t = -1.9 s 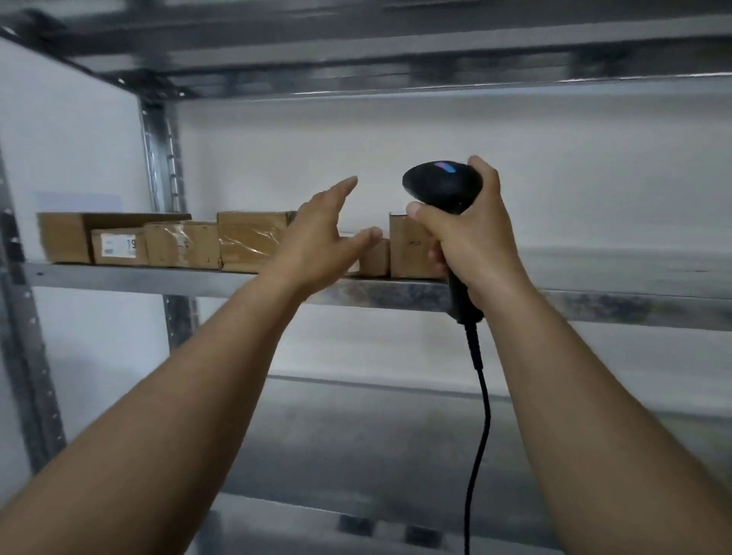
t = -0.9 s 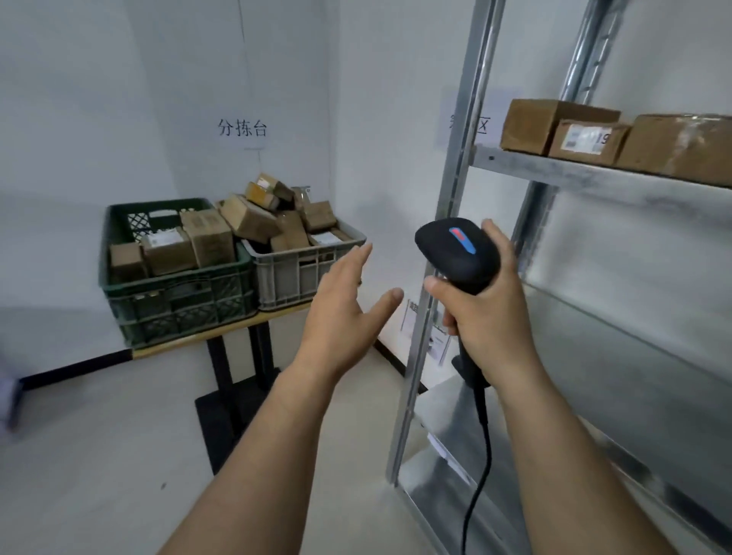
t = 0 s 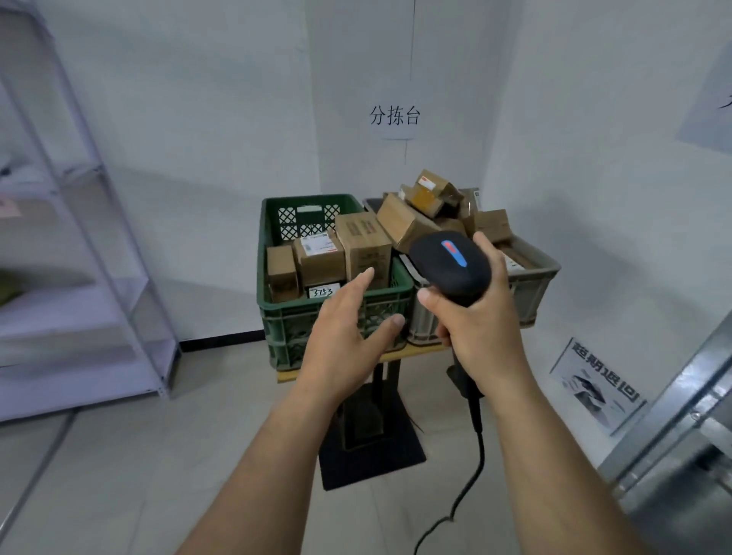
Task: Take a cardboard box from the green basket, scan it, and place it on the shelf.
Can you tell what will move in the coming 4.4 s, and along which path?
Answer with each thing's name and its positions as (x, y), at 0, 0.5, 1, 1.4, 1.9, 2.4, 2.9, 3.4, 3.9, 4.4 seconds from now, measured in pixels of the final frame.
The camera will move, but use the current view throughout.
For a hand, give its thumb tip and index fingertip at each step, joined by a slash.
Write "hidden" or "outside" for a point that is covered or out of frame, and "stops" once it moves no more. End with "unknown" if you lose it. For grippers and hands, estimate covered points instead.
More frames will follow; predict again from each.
black corded barcode scanner: (452, 269) (479, 207) (450, 210) (439, 213) (441, 190) (389, 215) (391, 216) (367, 191) (367, 193) (375, 188)
cardboard box with white 3753 label: (405, 223) (405, 223) (405, 223) (405, 224) (403, 197) (353, 227) (355, 221) (333, 200) (336, 198) (339, 190)
left hand: (401, 314)/(372, 260) (437, 226)/(420, 194) (417, 213)/(402, 197) (410, 211)/(396, 202) (398, 190)/(391, 181) (348, 220)/(346, 220) (359, 231)/(326, 210) (332, 213)/(303, 186) (334, 214)/(307, 185) (332, 200)/(310, 176)
right hand: (418, 292)/(474, 229) (458, 217)/(492, 184) (436, 218)/(454, 194) (428, 222)/(437, 200) (428, 203)/(439, 171) (377, 229)/(387, 199) (377, 231)/(390, 197) (350, 209)/(371, 165) (348, 211)/(369, 165) (354, 206)/(380, 159)

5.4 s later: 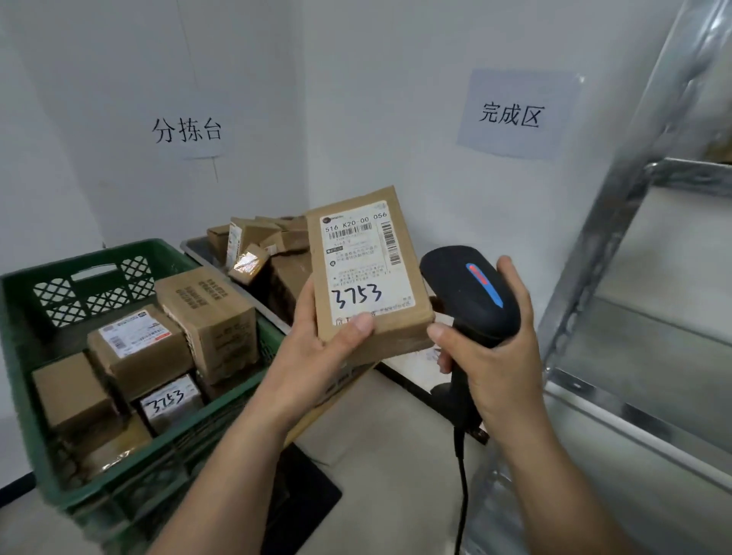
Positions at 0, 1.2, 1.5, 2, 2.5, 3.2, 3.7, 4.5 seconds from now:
cardboard box with white 3753 label: (368, 277) outside hidden hidden outside outside outside outside

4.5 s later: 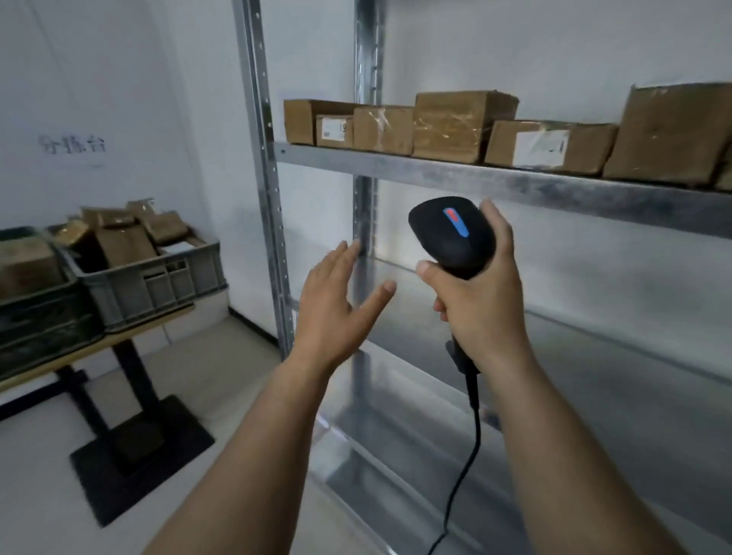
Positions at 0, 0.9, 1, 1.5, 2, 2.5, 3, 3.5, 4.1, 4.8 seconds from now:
black corded barcode scanner: (453, 239) (33, 251) (9, 253) (18, 225) (36, 220) (41, 235) (21, 215) outside outside outside
cardboard box with printed text and 3753 label: (25, 269) (25, 269) (25, 269) (25, 269) (25, 269) (22, 263) (7, 243) outside outside outside
left hand: (397, 278)/(358, 233) outside outside outside outside (3, 252)/outside outside outside outside outside
right hand: (418, 263)/(477, 196) outside/(49, 215) outside/(27, 218) outside/(31, 201) (18, 233)/(46, 203) (27, 245)/(47, 224) (6, 226)/(27, 202) outside outside outside

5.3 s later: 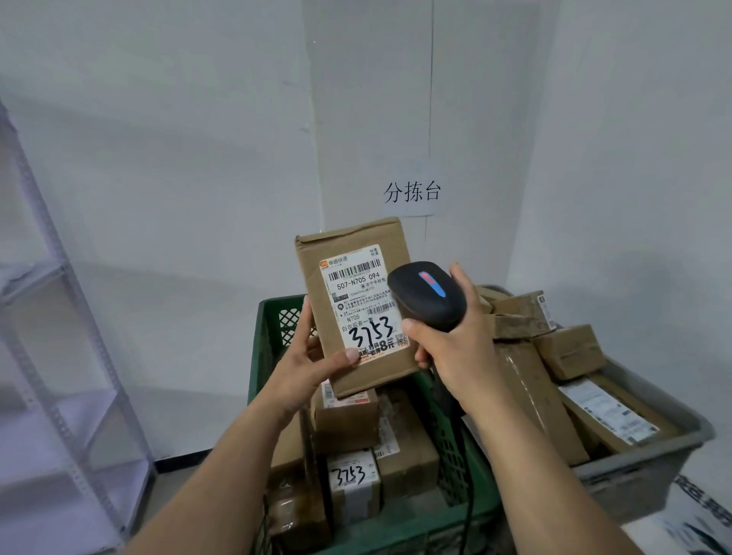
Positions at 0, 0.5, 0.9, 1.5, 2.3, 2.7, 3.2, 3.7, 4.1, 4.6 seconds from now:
black corded barcode scanner: (428, 298) (413, 333) (424, 332) (434, 332) (556, 304) (638, 330) outside hidden hidden hidden
cardboard box with printed text and 3753 label: (360, 306) (360, 300) (369, 301) (373, 304) (445, 286) (503, 299) (647, 410) hidden hidden hidden
left hand: (361, 357)/(322, 294) (364, 341)/(315, 284) (368, 343)/(322, 285) (371, 346)/(326, 286) (436, 301)/(430, 301) (515, 326)/(453, 301) outside/(538, 351) unknown
right hand: (405, 325)/(448, 256) (380, 366)/(426, 286) (393, 364)/(436, 283) (405, 366)/(445, 284) (512, 337)/(583, 261) (577, 364)/(671, 288) outside unknown

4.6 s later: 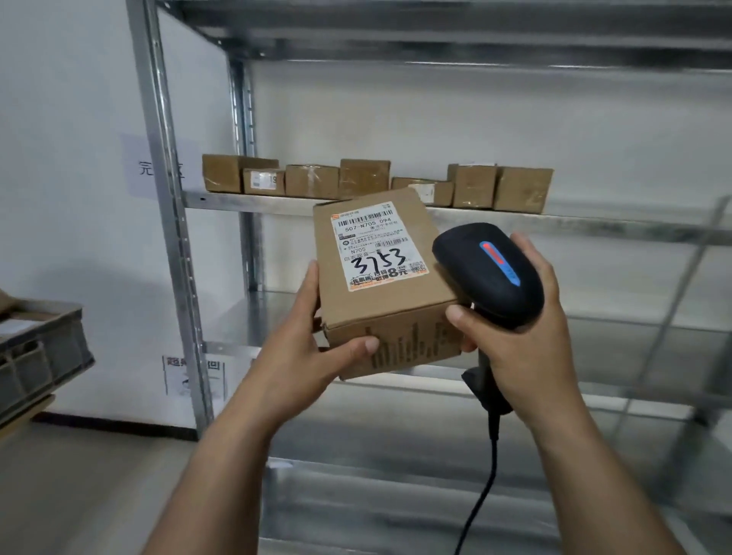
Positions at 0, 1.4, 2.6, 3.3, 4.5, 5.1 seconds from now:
black corded barcode scanner: (489, 278) outside (632, 157) (655, 164) (314, 278) (12, 327)
cardboard box with printed text and 3753 label: (383, 280) (660, 198) (578, 190) (614, 189) hidden hidden
left hand: (372, 339)/(329, 244) (660, 190)/(646, 176) (572, 183)/(556, 169) (612, 184)/(590, 148) (272, 311)/(214, 282) outside
right hand: (445, 313)/(510, 233) (710, 180)/outside (616, 172)/(625, 159) (636, 174)/(668, 140) (297, 306)/(320, 241) outside/(21, 278)

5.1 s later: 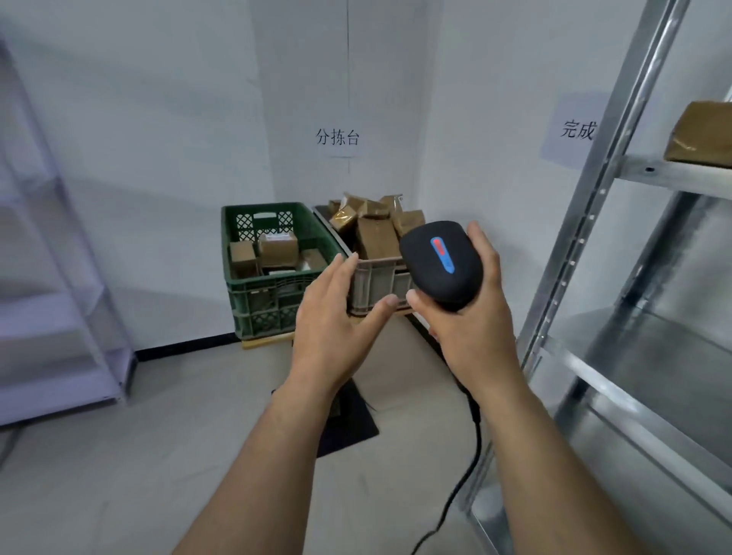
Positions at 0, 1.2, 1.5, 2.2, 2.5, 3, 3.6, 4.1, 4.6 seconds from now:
black corded barcode scanner: (441, 266) (314, 203) (302, 214) (303, 233) (307, 206) (332, 184) (327, 196) (308, 208) (307, 210)
small cardboard box with white and red label: (278, 251) (278, 251) (278, 251) (287, 251) (286, 220) (306, 190) (289, 183) (278, 182) (285, 182)
left hand: (393, 296)/(357, 247) (288, 218)/(276, 208) (278, 229)/(267, 221) (276, 242)/(264, 242) (285, 223)/(279, 218) (312, 206)/(280, 177) (294, 206)/(258, 173) (278, 207)/(244, 170) (282, 207)/(251, 170)
right hand: (407, 296)/(465, 223) (303, 214)/(322, 188) (292, 222)/(309, 202) (293, 242)/(309, 223) (299, 217)/(315, 193) (323, 196)/(342, 164) (314, 212)/(330, 172) (293, 226)/(313, 185) (292, 227)/(314, 185)

